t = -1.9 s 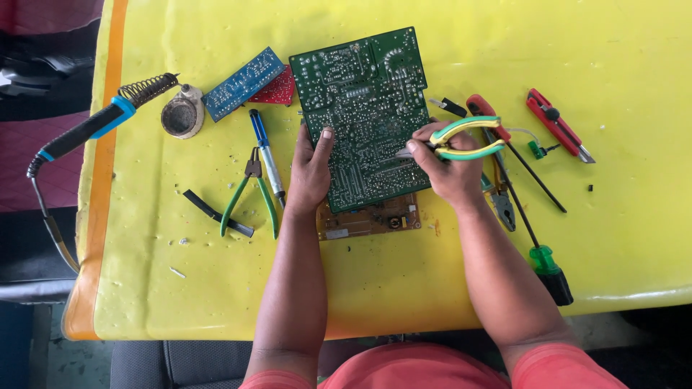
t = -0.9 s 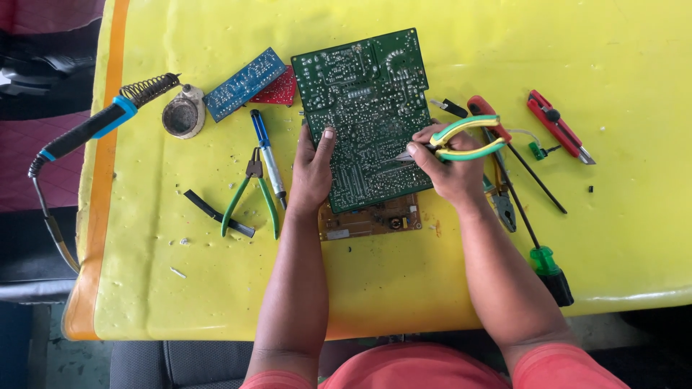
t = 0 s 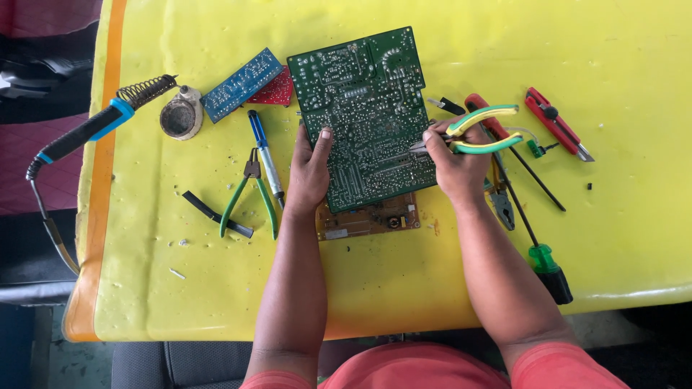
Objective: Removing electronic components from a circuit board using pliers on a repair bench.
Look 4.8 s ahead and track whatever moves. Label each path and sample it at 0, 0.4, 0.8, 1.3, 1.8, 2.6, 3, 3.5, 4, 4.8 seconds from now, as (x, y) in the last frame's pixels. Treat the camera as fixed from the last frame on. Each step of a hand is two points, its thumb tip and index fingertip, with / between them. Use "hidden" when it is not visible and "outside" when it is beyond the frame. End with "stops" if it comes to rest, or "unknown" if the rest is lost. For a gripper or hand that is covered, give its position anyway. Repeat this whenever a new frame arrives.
green and yellow needle-nose pliers: (465, 135) (459, 139) (460, 138) (445, 146) (435, 152) (432, 151) (438, 145) (442, 142) (445, 139) (439, 139)
right hand: (425, 133)/(433, 137) (417, 139)/(426, 139) (418, 140)/(426, 142) (404, 146)/(414, 145) (398, 149)/(408, 148) (395, 149)/(404, 150) (401, 142)/(408, 147) (402, 140)/(410, 144) (404, 136)/(411, 139) (397, 138)/(407, 136)

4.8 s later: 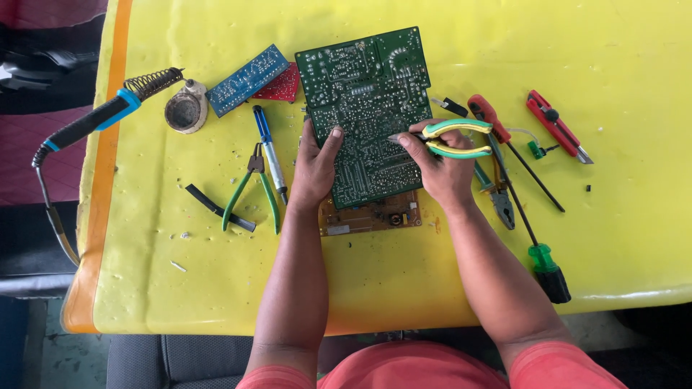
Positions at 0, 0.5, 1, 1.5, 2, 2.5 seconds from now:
green and yellow needle-nose pliers: (442, 138) (441, 140) (442, 141) (435, 149) (416, 154) (416, 155)
right hand: (401, 136)/(410, 134) (399, 136)/(408, 135) (401, 141)/(409, 140) (395, 151)/(406, 145) (371, 159)/(383, 154) (371, 167)/(383, 163)

